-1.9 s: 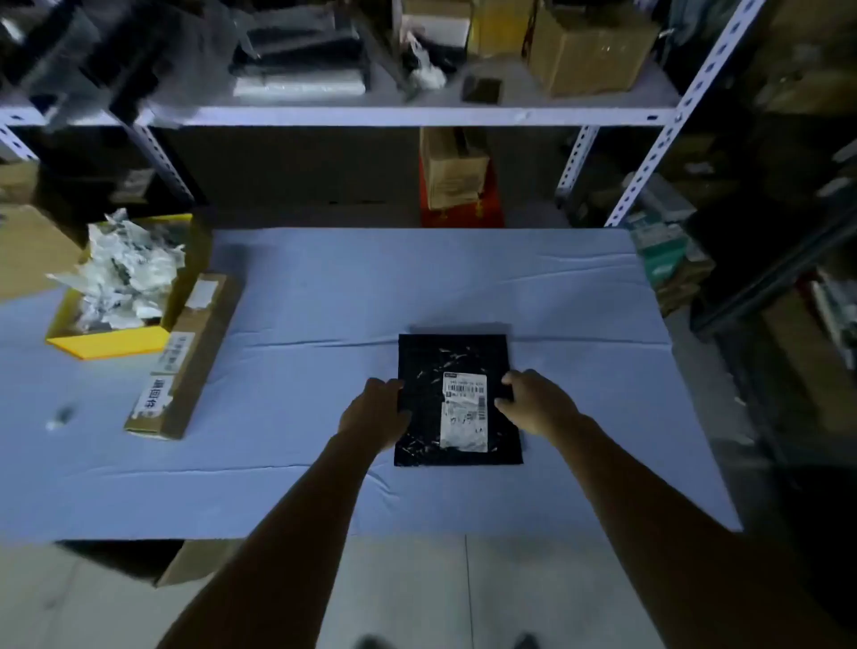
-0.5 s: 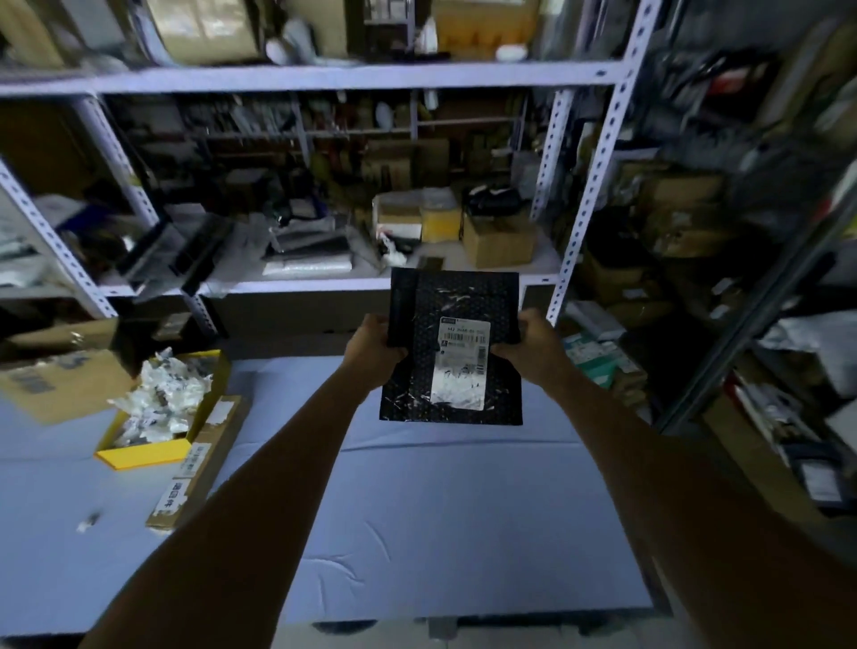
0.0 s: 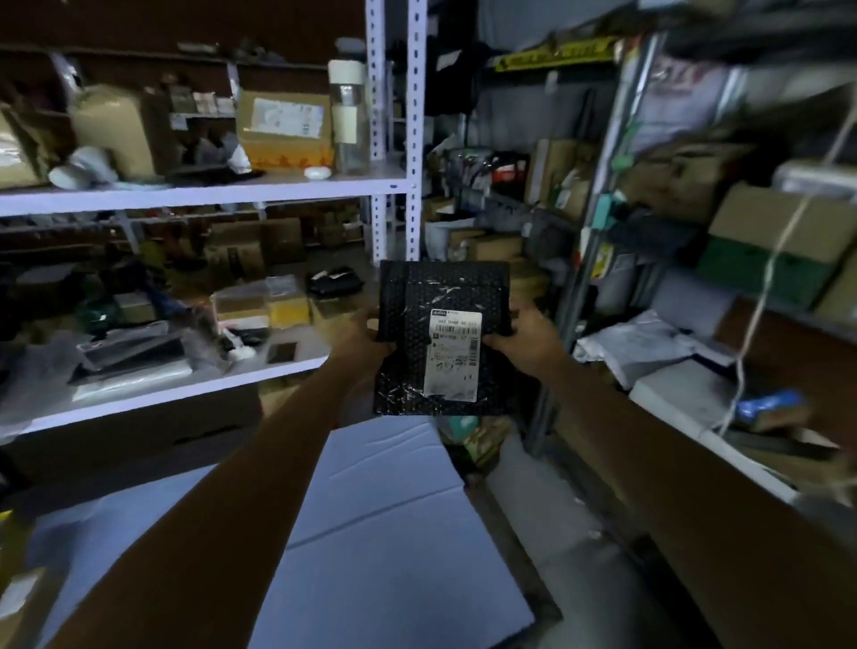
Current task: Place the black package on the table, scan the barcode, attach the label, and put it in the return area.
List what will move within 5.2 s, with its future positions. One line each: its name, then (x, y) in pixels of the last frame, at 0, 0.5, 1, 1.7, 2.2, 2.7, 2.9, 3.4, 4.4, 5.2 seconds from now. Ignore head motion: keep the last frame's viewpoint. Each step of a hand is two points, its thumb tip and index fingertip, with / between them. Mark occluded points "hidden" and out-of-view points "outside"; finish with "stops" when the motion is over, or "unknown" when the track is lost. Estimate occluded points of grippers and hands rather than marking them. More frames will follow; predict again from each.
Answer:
black bubble mailer: (443, 337) (739, 383) hidden hidden hidden hidden hidden hidden hidden hidden
left hand: (390, 352)/(384, 323) (649, 369)/(656, 330) unknown
right hand: (480, 336)/(502, 313) (818, 412)/outside unknown

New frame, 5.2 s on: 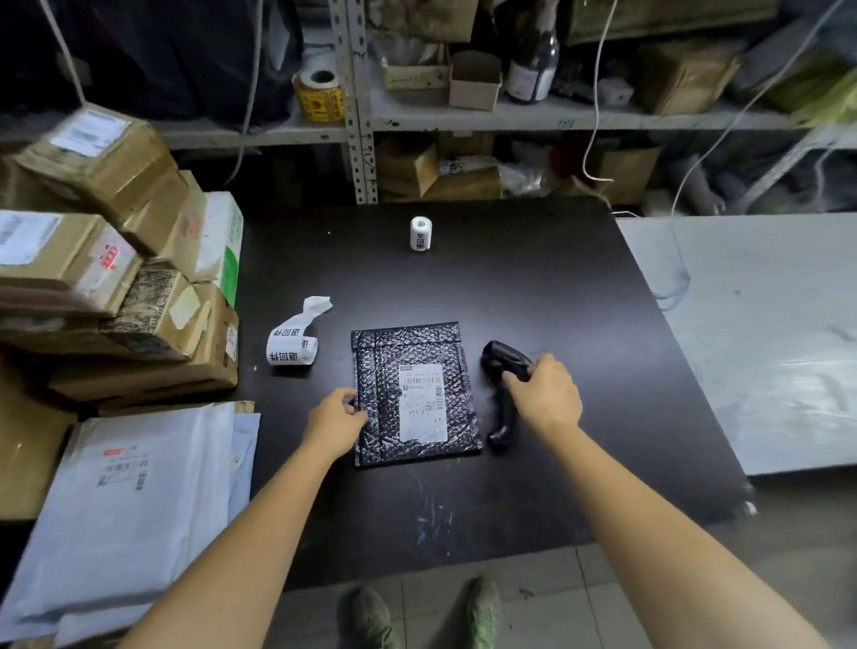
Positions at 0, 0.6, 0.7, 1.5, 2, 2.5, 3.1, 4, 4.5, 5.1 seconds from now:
black bubble mailer: (414, 392) (420, 390) (420, 380) (420, 362) (420, 362) (414, 386) stops
black barcode scanner: (505, 388) (491, 382) (492, 375) (492, 359) (499, 356) (522, 390) (534, 377) stops
strip of label backing paper: (295, 337) (295, 337) (295, 337) (295, 337) (295, 337) (295, 337) (295, 337) (280, 324) (292, 348) (282, 341)
left hand: (365, 410)/(354, 392) (379, 408)/(376, 392) (377, 399)/(377, 381) (385, 377)/(380, 361) (385, 379)/(379, 363) (368, 407)/(364, 390) (292, 380)/(301, 364) (281, 350)/(279, 343) (282, 350)/(286, 344) (267, 356)/(255, 344)
right hand: (507, 372)/(534, 374) (482, 397)/(487, 391) (474, 384)/(484, 381) (470, 352)/(477, 359) (479, 348)/(487, 356) (511, 384)/(517, 381) (461, 353)/(465, 334) (283, 332)/(279, 329) (283, 339)/(288, 344) (371, 288)/(367, 293)

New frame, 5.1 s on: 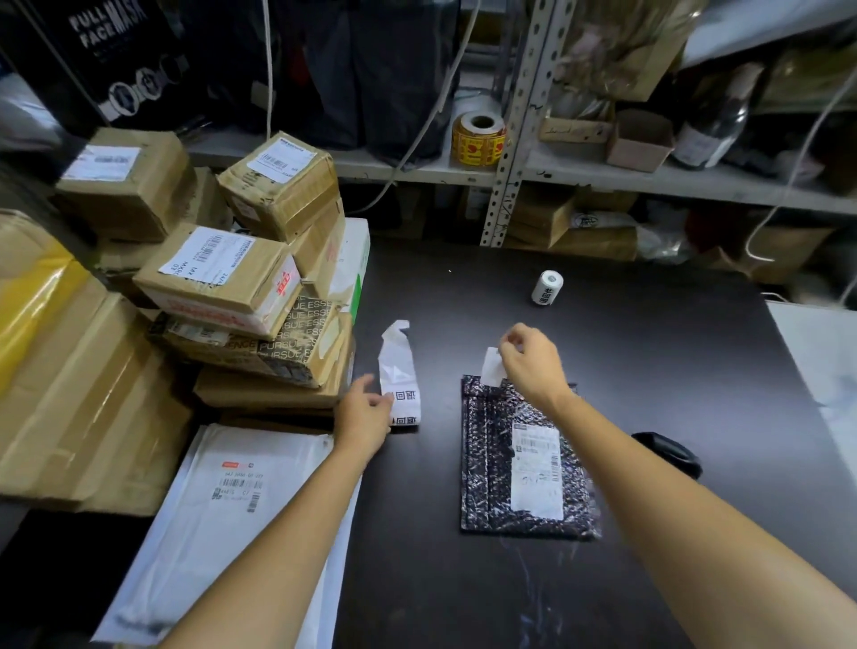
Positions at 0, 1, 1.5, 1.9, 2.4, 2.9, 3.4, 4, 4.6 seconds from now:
black bubble mailer: (525, 458) (525, 444) (522, 438) (516, 439) (503, 460) (504, 493) outside hidden hidden
strip of label backing paper: (399, 379) (399, 416) stops
white return sticker: (493, 367) (552, 484) (547, 483) (549, 485) (527, 517) (530, 560) outside hidden hidden
left hand: (387, 394)/(375, 378) (485, 453)/(482, 448) (488, 462)/(484, 446) (485, 467)/(482, 446) (469, 488)/(471, 455) (456, 538)/(460, 499) outside unknown
right hand: (509, 346)/(503, 349) (565, 493)/(573, 483) (556, 486)/(569, 478) (567, 480)/(590, 476) (554, 477)/(567, 478) (564, 511)/(578, 500) outside/(471, 617) unknown

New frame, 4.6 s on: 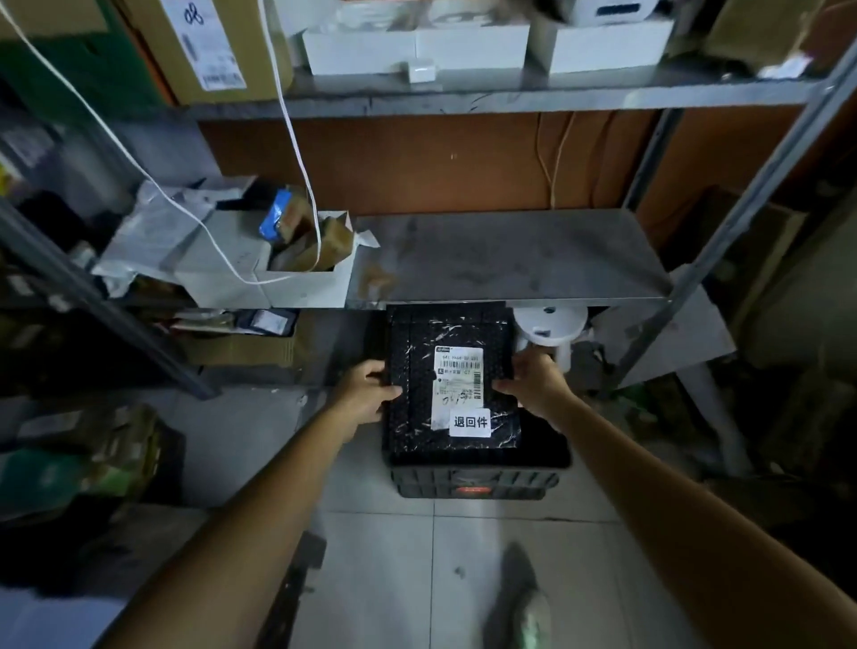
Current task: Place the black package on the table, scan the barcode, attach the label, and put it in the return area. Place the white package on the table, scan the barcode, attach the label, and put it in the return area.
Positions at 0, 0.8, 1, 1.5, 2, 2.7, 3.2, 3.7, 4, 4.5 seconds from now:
black bubble mailer: (450, 379) (441, 402) (440, 413) (434, 414) (434, 410) (434, 410) hidden hidden hidden hidden
white return sticker: (470, 422) (453, 425) (450, 433) (443, 435) (445, 435) (445, 435) hidden hidden hidden hidden
left hand: (402, 389)/(391, 366) (420, 411)/(414, 402) (419, 422)/(415, 412) (417, 417)/(412, 412) (431, 331)/(427, 325) (637, 212)/(634, 197) outside outside outside outside
right hand: (492, 389)/(504, 377) (463, 404)/(470, 399) (459, 414)/(466, 409) (453, 413)/(459, 412) (480, 329)/(486, 325) (735, 238)/(749, 239) outside outside outside outside

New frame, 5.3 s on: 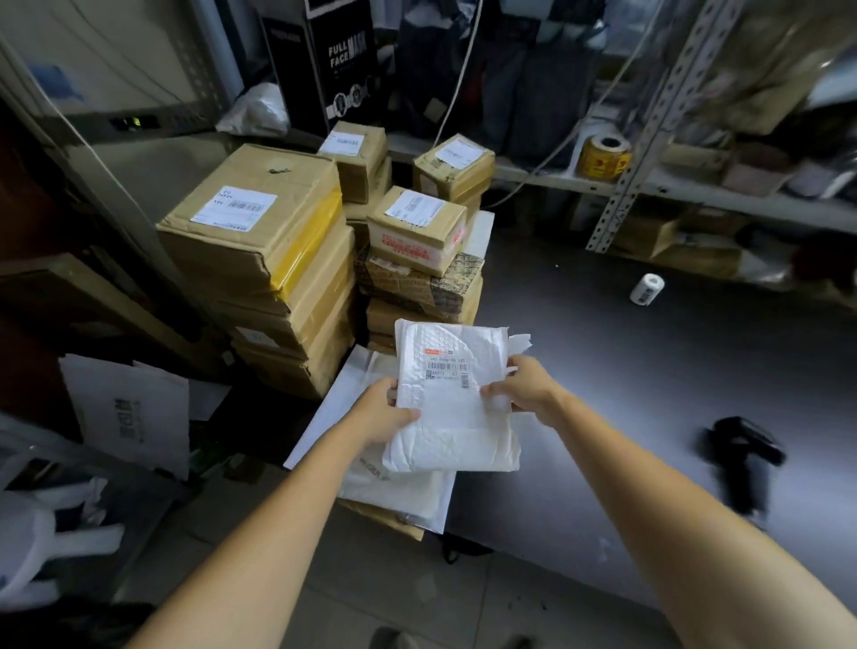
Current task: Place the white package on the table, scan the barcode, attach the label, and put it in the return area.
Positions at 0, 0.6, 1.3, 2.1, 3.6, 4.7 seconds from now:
white padded mailer: (453, 396) (636, 395) (618, 411) (620, 415) stops
black barcode scanner: (746, 462) (746, 462) (746, 462) (753, 466) (720, 398) (776, 470)
left hand: (418, 410)/(407, 386) (597, 395)/(586, 379) (583, 411)/(574, 396) (581, 414)/(574, 403) (598, 414)/(601, 407) (583, 405)/(591, 401)
right hand: (481, 392)/(490, 372) (675, 393)/(680, 380) (655, 408)/(658, 400) (750, 472)/(788, 482) (703, 384)/(702, 395) (770, 457)/(790, 471)

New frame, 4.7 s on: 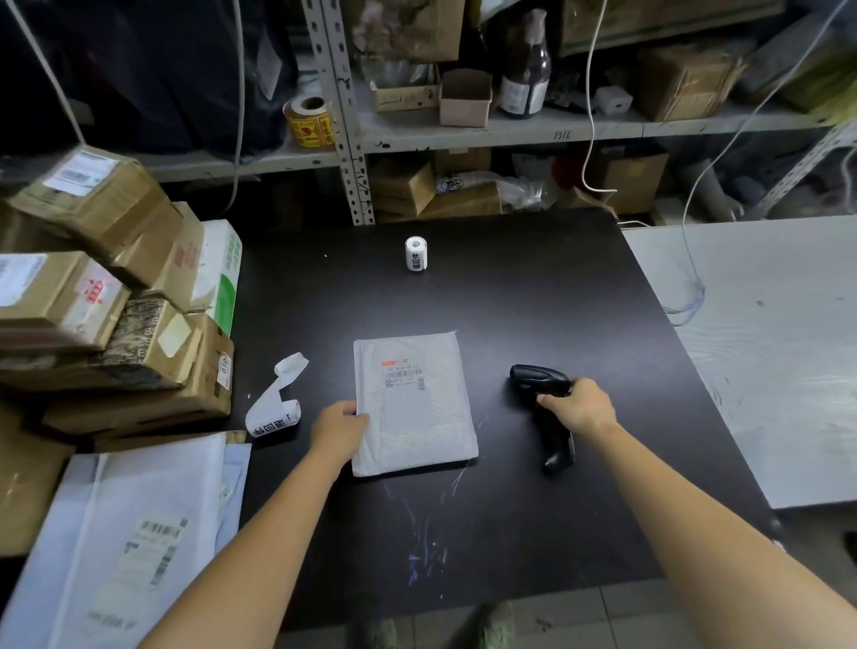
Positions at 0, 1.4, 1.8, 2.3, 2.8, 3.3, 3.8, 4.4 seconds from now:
strip of label backing paper: (274, 400) (283, 370) (294, 377) (287, 376) (282, 393) (297, 395) stops
white return sticker: hidden hidden hidden hidden hidden (388, 354) (420, 396) (427, 410)
left hand: (361, 419)/(368, 411) (268, 398)/(261, 384) (270, 394)/(265, 391) (275, 399)/(275, 389) (269, 409)/(270, 398) (264, 391)/(263, 375) (363, 423)/(352, 405) (363, 422)/(359, 401)
right hand: (541, 398)/(562, 401) (295, 367)/(295, 371) (297, 361)/(307, 357) (279, 386)/(280, 390) (292, 376)/(292, 384) (399, 333)/(401, 344) (435, 400)/(437, 394) (428, 408)/(447, 397)

